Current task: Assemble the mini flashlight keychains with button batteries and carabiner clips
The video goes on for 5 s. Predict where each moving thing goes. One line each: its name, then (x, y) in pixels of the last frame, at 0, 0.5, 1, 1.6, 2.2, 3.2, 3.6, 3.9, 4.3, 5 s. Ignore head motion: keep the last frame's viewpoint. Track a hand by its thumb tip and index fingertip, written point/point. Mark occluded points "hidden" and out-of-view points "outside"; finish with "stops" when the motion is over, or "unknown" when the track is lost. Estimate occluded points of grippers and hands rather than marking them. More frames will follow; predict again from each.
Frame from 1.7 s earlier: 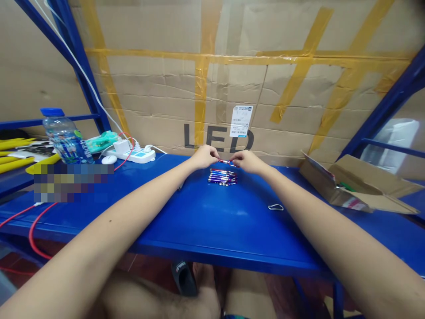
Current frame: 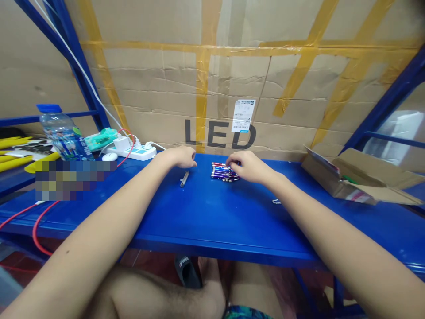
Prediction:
silver mini flashlight body: (184, 179) (181, 183) (215, 165) (245, 162) (240, 165) (239, 169) (238, 171) (238, 177) (238, 181) (240, 181)
left hand: (196, 169)/(191, 165) (185, 184)/(184, 182) (215, 167)/(219, 157) (219, 173)/(224, 179) (225, 179)/(233, 181) (224, 183)/(236, 184) (223, 184)/(228, 190) (225, 185)/(224, 191) (221, 185)/(223, 189) (236, 178)/(240, 181)
right hand: (233, 163)/(226, 168) (228, 167)/(222, 173) (221, 170)/(222, 170) (245, 168)/(246, 167) (242, 173)/(244, 171) (242, 177)/(243, 175) (242, 180)/(240, 176) (242, 184)/(235, 180) (242, 186)/(236, 184) (242, 185)/(236, 184)

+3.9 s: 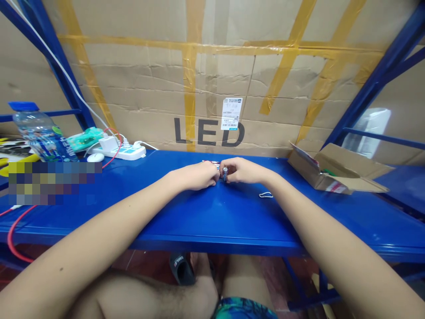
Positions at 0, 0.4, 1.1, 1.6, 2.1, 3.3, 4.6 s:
left hand: (213, 182)/(212, 187) (210, 182)/(211, 186) (223, 174)/(227, 177) (219, 172)/(224, 176) (209, 179)/(209, 185) (209, 171)/(212, 176) (221, 171)/(220, 169)
right hand: (230, 180)/(222, 177) (229, 182)/(224, 181) (230, 181)/(224, 180) (229, 182)/(224, 180) (228, 183)/(222, 182) (229, 182)/(224, 179) (221, 175)/(221, 174)

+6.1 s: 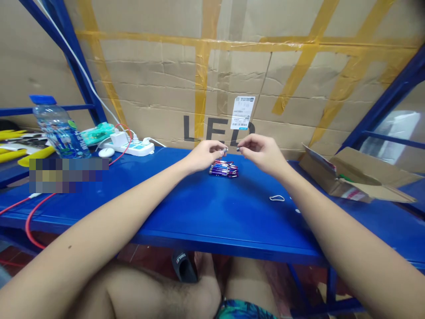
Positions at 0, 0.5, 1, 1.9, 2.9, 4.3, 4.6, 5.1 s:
silver mini flashlight body: (222, 150) (228, 159) (227, 163) (231, 164) stops
small metal flashlight end cap: (238, 149) (236, 157) (233, 162) (237, 164) (236, 163) (237, 166) stops
left hand: (224, 152)/(228, 151) (233, 161)/(233, 162) (229, 161)/(230, 163) (230, 166)/(231, 169) (233, 164)/(232, 163) (236, 168)/(230, 171) stops
right hand: (240, 150)/(238, 149) (236, 159)/(236, 159) (236, 163)/(235, 170) (237, 165)/(243, 172) (239, 165)/(240, 172) (239, 167)/(241, 173) stops

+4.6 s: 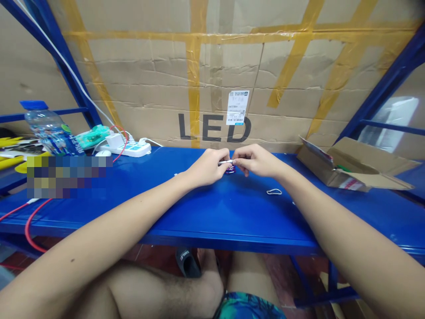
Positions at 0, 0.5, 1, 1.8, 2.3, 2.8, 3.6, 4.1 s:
silver carabiner clip: (274, 191) (274, 191) (274, 191) (262, 186) (235, 161) (232, 163) (235, 161) hidden
right hand: (233, 163)/(239, 169) (232, 162)/(238, 168) (232, 164)/(233, 168) (261, 188)/(258, 187) (234, 160)/(238, 157) (231, 162)/(229, 166) (235, 161)/(234, 164) (236, 158)/(234, 163)

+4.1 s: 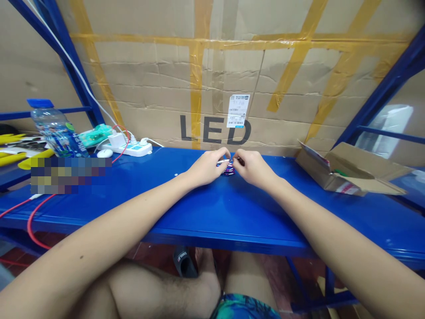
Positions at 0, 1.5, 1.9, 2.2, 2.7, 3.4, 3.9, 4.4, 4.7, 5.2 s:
silver mini flashlight body: (222, 163) (227, 160) (227, 172) (227, 177) (227, 181) stops
left hand: (227, 163)/(230, 162) (226, 162)/(224, 161) (223, 174)/(220, 172) (222, 180)/(221, 176) (221, 182)/(220, 180) (226, 179)/(222, 179) (227, 177)/(221, 178) (224, 174)/(221, 177) stops
right hand: (236, 160)/(233, 165) (240, 161)/(232, 161) (240, 165)/(232, 168) (313, 160)/(300, 160) (362, 200)/(366, 207) (358, 202)/(365, 200) unknown

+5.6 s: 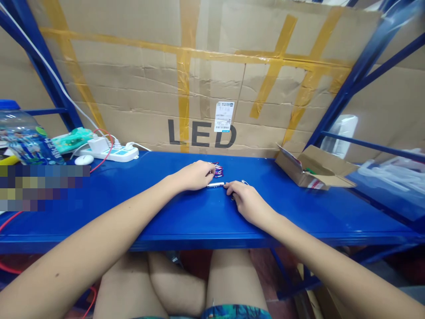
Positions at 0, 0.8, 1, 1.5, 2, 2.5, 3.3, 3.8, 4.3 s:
silver carabiner clip: (246, 183) (240, 182) (235, 180) (229, 172) (229, 173) (228, 173) (231, 172) (236, 177) (230, 172)
left hand: (213, 175)/(211, 180) (236, 196)/(234, 194) (231, 184)/(230, 184) (229, 176)/(228, 174) (228, 175)/(227, 173) (226, 174)/(226, 174) (229, 172)/(229, 174) (225, 170)/(226, 169) (228, 174)/(230, 172)
right hand: (236, 193)/(227, 198) (244, 185)/(239, 185) (239, 181)/(236, 182) (229, 172)/(230, 176) (229, 172)/(232, 175) (228, 172)/(232, 176) (229, 173)/(232, 179) (237, 178)/(238, 181) (228, 173)/(228, 173)

